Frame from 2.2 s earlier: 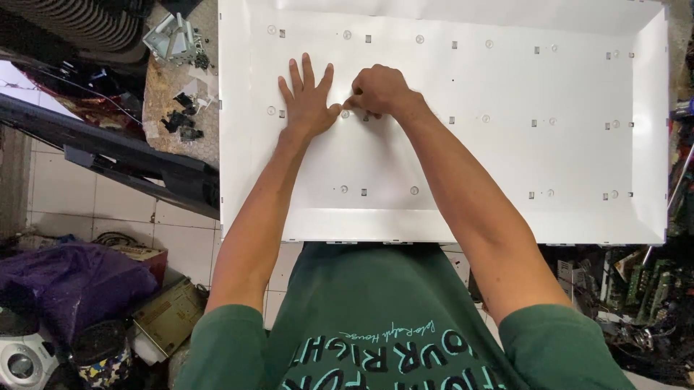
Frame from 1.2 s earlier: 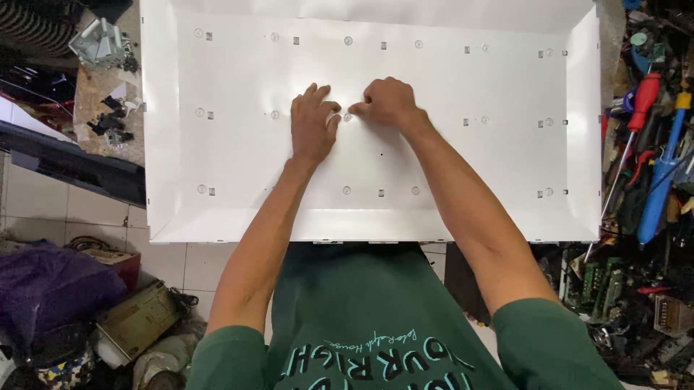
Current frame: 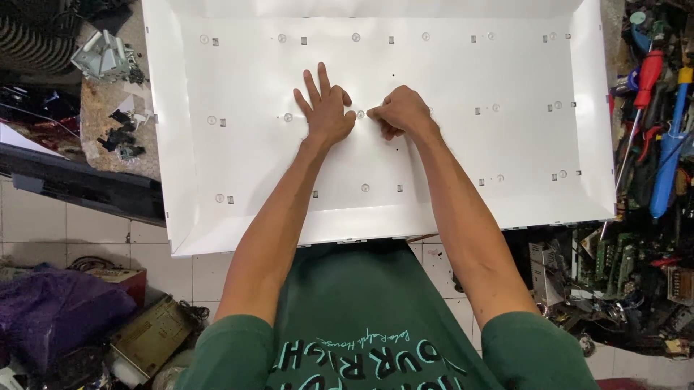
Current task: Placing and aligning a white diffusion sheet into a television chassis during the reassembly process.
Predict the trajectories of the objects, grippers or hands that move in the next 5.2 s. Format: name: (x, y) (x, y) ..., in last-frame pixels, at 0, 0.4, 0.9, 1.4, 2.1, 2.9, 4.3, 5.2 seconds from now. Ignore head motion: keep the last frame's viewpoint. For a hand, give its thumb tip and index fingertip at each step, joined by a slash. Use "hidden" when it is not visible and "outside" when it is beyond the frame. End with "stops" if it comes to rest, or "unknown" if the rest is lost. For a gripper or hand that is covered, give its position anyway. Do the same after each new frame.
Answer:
left hand: (346, 116)/(345, 110) (344, 117)/(340, 105) (281, 143)/(283, 126) (278, 119)/(272, 121) (204, 133)/(194, 122) (202, 124)/(198, 108) (285, 190)/(278, 162) (286, 197)/(276, 164)
right hand: (375, 119)/(385, 124) (372, 105)/(381, 114) (296, 113)/(306, 104) (285, 113)/(301, 106) (273, 111)/(286, 112) (223, 118)/(238, 117) (293, 177)/(302, 177) (304, 191)/(311, 191)

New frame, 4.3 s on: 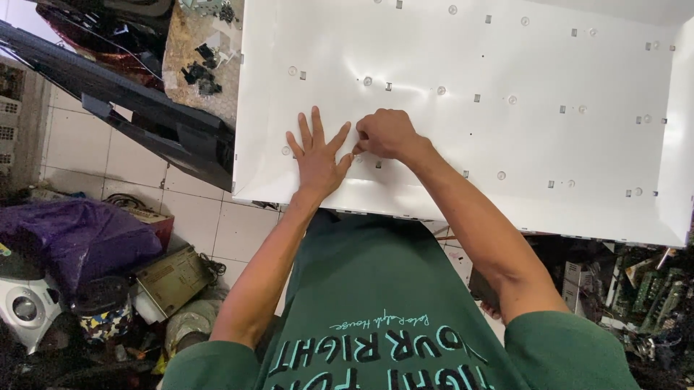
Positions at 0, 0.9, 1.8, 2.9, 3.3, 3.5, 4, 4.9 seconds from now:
left hand: (350, 156)/(349, 126) (351, 162)/(346, 127) (315, 171)/(316, 157) (289, 173)/(290, 163) (286, 172)/(286, 163) (285, 171)/(284, 162) (284, 172)/(285, 163) (340, 165)/(333, 166)
right hand: (360, 144)/(369, 146) (369, 160)/(376, 161) (360, 165)/(367, 170) (299, 152)/(302, 160) (295, 145)/(302, 151) (292, 142)/(301, 150) (298, 153)/(308, 158) (375, 150)/(384, 157)

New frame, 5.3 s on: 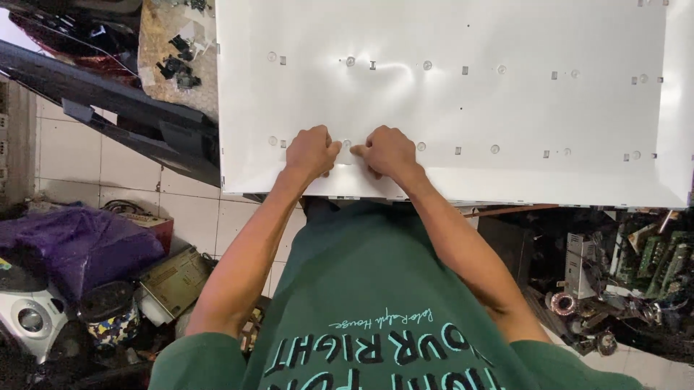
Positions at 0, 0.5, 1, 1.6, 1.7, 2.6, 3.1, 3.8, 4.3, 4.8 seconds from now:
left hand: (337, 145)/(329, 151) (336, 146)/(333, 158) (334, 138)/(331, 152) (339, 147)/(330, 149) (336, 147)/(329, 149) (349, 139)/(342, 143) (412, 145)/(414, 142) (413, 151)/(416, 143) (415, 147)/(413, 133) (414, 172)/(420, 147)
right hand: (357, 149)/(367, 164) (355, 149)/(359, 168) (360, 139)/(368, 156) (360, 148)/(370, 156) (362, 150)/(371, 164) (403, 138)/(412, 157) (434, 137)/(443, 149) (436, 151)/(438, 162) (441, 142)/(444, 157) (430, 137)/(441, 148)

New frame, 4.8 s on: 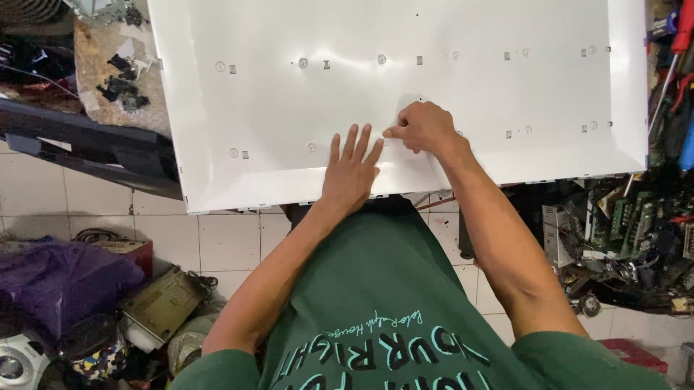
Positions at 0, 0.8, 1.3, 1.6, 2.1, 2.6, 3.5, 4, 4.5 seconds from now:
left hand: (379, 168)/(382, 142) (301, 156)/(279, 133) (300, 153)/(279, 119) (301, 152)/(304, 123) (347, 113)/(345, 85) (286, 83)/(275, 60) (293, 72)/(274, 37) (289, 64)/(283, 33) (298, 68)/(305, 64)
right hand: (390, 132)/(402, 141) (319, 153)/(327, 164) (323, 146)/(335, 158) (327, 132)/(344, 140) (382, 85)/(385, 69) (394, 67)/(392, 73) (383, 71)/(393, 71) (383, 67)/(392, 72) (406, 69)/(413, 72)

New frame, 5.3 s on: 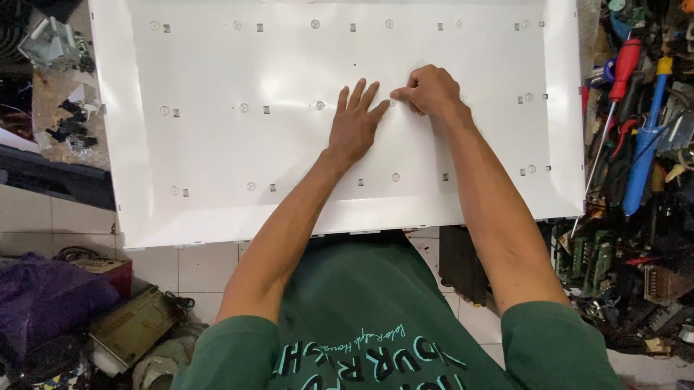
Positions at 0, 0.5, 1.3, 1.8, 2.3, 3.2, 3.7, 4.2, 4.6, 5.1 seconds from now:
left hand: (368, 117)/(387, 101) (385, 123)/(389, 113) (391, 171)/(391, 136) (389, 177)/(390, 137) (365, 195)/(370, 165) (317, 188)/(319, 177) (379, 178)/(383, 172) (409, 183)/(412, 170) (459, 169)/(453, 167) (456, 171)/(453, 167)
right hand: (394, 96)/(412, 102) (409, 113)/(410, 119) (401, 170)/(409, 176) (404, 180)/(409, 188) (406, 180)/(411, 188) (329, 187)/(333, 197) (402, 168)/(411, 179) (436, 178)/(441, 186) (479, 166)/(488, 174) (484, 169)/(488, 175)

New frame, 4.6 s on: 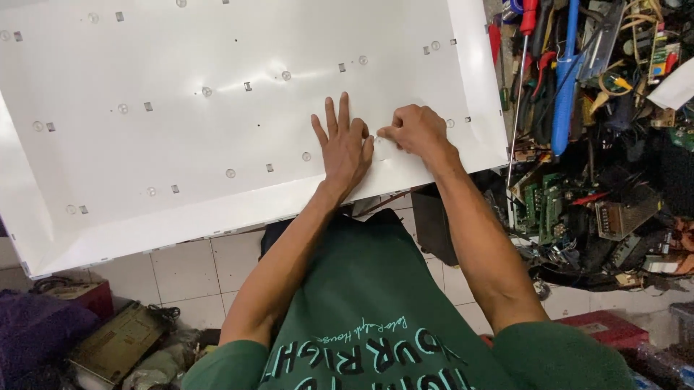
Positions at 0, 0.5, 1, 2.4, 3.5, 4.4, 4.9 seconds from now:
left hand: (370, 138)/(364, 137) (370, 140)/(364, 137) (373, 139)/(366, 135) (369, 146)/(366, 135) (364, 150)/(364, 135) (373, 145)/(369, 130) (433, 136)/(445, 120)
right hand: (384, 131)/(395, 139) (388, 134)/(393, 140) (379, 124)/(389, 127) (386, 149)/(390, 157) (380, 151)/(384, 162) (417, 135)/(423, 147) (457, 113)/(467, 124)

